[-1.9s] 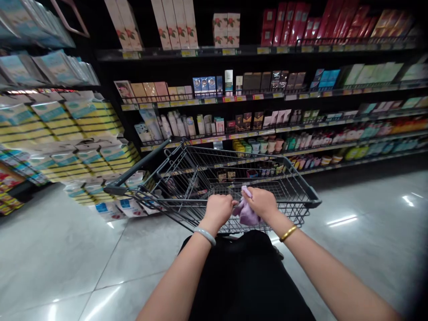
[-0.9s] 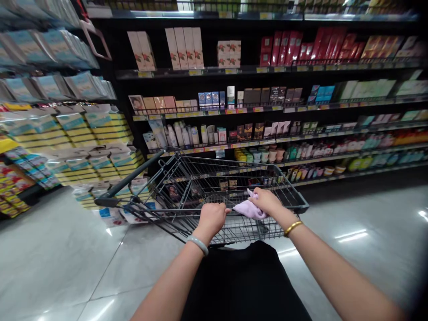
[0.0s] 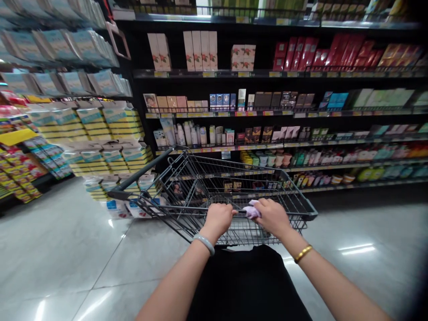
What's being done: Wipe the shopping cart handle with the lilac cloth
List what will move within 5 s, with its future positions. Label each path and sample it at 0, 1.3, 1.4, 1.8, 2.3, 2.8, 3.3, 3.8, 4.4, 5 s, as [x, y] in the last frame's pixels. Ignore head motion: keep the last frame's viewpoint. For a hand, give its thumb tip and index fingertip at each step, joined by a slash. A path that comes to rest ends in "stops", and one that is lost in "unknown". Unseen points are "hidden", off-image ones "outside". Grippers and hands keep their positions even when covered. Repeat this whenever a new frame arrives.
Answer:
lilac cloth: [252, 210] [267, 211] [277, 211] [277, 205] [266, 212] [264, 211] [252, 208] [270, 205] [250, 203] [248, 204]
left hand: [236, 211]/[229, 214] [238, 212]/[230, 216] [238, 212]/[230, 215] [238, 212]/[231, 215] [238, 212]/[231, 216] [240, 212]/[233, 215] [242, 211]/[236, 212] [221, 205]/[207, 211] [227, 203]/[213, 210] [227, 203]/[215, 210]
right hand: [254, 215]/[253, 207] [271, 215]/[265, 205] [280, 213]/[276, 205] [276, 208]/[276, 206] [269, 215]/[265, 208] [265, 214]/[264, 206] [255, 212]/[252, 204] [271, 209]/[269, 202] [251, 206]/[248, 198] [252, 210]/[248, 201]

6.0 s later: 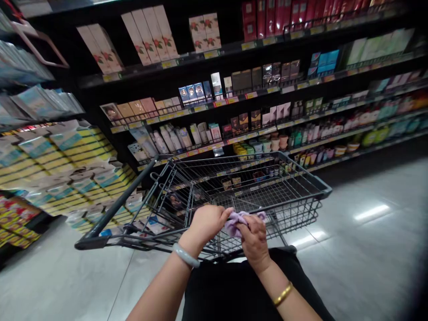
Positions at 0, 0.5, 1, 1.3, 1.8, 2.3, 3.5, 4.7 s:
lilac cloth: [239, 222] [256, 222] [260, 218] [268, 226] [279, 226] [283, 223] [297, 221] hidden
dark metal shopping cart: [221, 200] [222, 199] [225, 199] [226, 197] [226, 196] [229, 196] stops
left hand: [233, 210]/[223, 221] [251, 215]/[237, 221] [252, 214]/[238, 221] [254, 213]/[238, 221] [253, 213]/[237, 221] [283, 206]/[266, 212] stops
right hand: [243, 228]/[236, 226] [260, 226]/[255, 222] [263, 221]/[260, 217] [273, 231]/[269, 225] [281, 229]/[278, 222] [287, 227]/[285, 220] [299, 224]/[299, 217] unknown

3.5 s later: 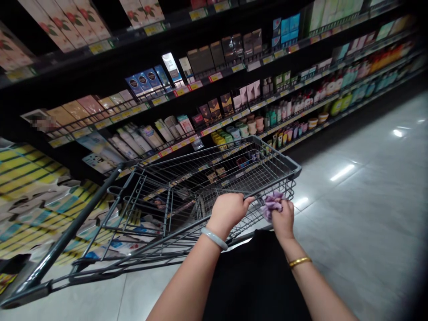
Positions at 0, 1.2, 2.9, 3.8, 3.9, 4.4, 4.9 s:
lilac cloth: [272, 205] hidden [215, 231] [190, 247] [184, 252] [174, 253] [182, 249]
dark metal shopping cart: [199, 196] [199, 196] [188, 206] [188, 211] [187, 211] [187, 214] [185, 216]
left hand: [254, 198]/[241, 205] [253, 198]/[240, 206] [208, 221]/[199, 226] [170, 241]/[162, 249] [171, 241]/[162, 249] [166, 244]/[163, 248] [164, 243]/[162, 249]

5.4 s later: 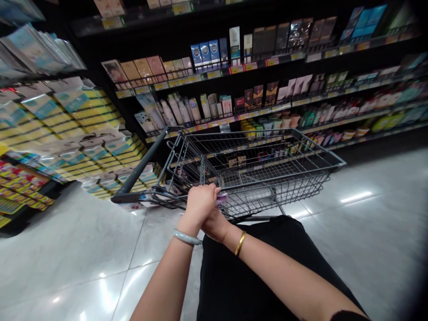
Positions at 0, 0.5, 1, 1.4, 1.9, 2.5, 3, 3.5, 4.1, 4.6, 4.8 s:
lilac cloth: [221, 200] [223, 214] [230, 206] [233, 201] [240, 183] [255, 183] [254, 187] [261, 184] [256, 189] [230, 201] [233, 197]
dark metal shopping cart: [235, 174] [233, 174] [234, 173] [236, 172] [238, 171] [246, 173] [253, 177] [253, 176] [255, 177] [255, 175] [262, 176]
left hand: [218, 189]/[212, 193] [218, 188]/[212, 193] [218, 189]/[212, 194] [218, 188]/[213, 193] [226, 189]/[222, 193] [246, 196]/[247, 190] [231, 207]/[232, 211] [237, 218]/[241, 202] [231, 242]/[243, 228] [222, 229]/[224, 224] [203, 222]/[208, 211]
right hand: [199, 218]/[190, 212] [219, 221]/[214, 220] [233, 208]/[227, 208] [232, 204]/[226, 202] [240, 188]/[235, 178] [255, 185]/[254, 182] [254, 190]/[254, 188] [255, 190]/[254, 189] [258, 193]/[257, 189] [228, 206]/[227, 195] [234, 203]/[232, 191]

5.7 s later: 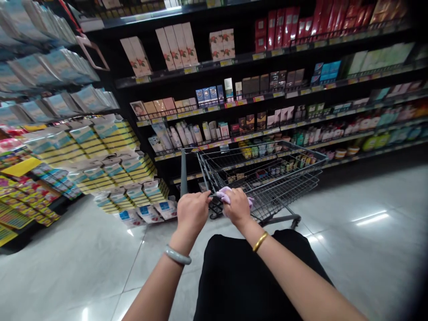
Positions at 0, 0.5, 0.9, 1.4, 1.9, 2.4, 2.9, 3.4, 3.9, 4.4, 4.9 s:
lilac cloth: [229, 195] [242, 190] [248, 176] [247, 179] [259, 193] [261, 191] [274, 179] [300, 183] [296, 178] [288, 189] [294, 200]
dark metal shopping cart: [251, 180] [261, 176] [273, 172] [275, 171] [271, 167] [274, 162] [274, 159] [276, 161] [273, 162] [273, 162] [277, 164]
left hand: [209, 197]/[210, 192] [230, 188]/[227, 186] [243, 187]/[241, 187] [243, 187]/[241, 186] [248, 184]/[251, 178] [252, 184]/[255, 178] [262, 185]/[258, 179] [281, 187]/[284, 186] [275, 186]/[270, 200] [278, 195]/[274, 198] [281, 191]/[277, 203]
right hand: [226, 198]/[225, 193] [243, 188]/[238, 184] [251, 179]/[245, 170] [248, 186]/[247, 177] [258, 197]/[258, 188] [261, 194]/[262, 186] [271, 187]/[273, 177] [299, 191]/[295, 183] [296, 175]/[295, 164] [285, 212]/[283, 188] [286, 204]/[289, 202]

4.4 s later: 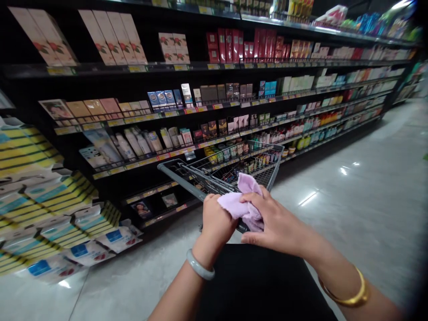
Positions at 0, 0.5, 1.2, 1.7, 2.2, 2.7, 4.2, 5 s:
lilac cloth: [245, 202] [251, 212] [263, 208] [283, 231] [320, 236] [294, 229] [281, 220] [310, 232]
dark metal shopping cart: [231, 173] [234, 175] [234, 179] [240, 183] [247, 185] [253, 192] [270, 195] [258, 198]
left hand: [238, 207]/[235, 210] [240, 203]/[238, 216] [250, 206]/[248, 219] [257, 216]/[249, 217] [232, 207]/[221, 204] [242, 216]/[233, 205] [259, 227]/[246, 225] [243, 240]/[232, 230]
right hand: [244, 228]/[240, 202] [245, 218]/[247, 214] [260, 213]/[261, 217] [276, 237]/[274, 237] [287, 229]/[285, 226] [280, 232]/[277, 227] [270, 227]/[270, 223] [291, 236]/[283, 223]

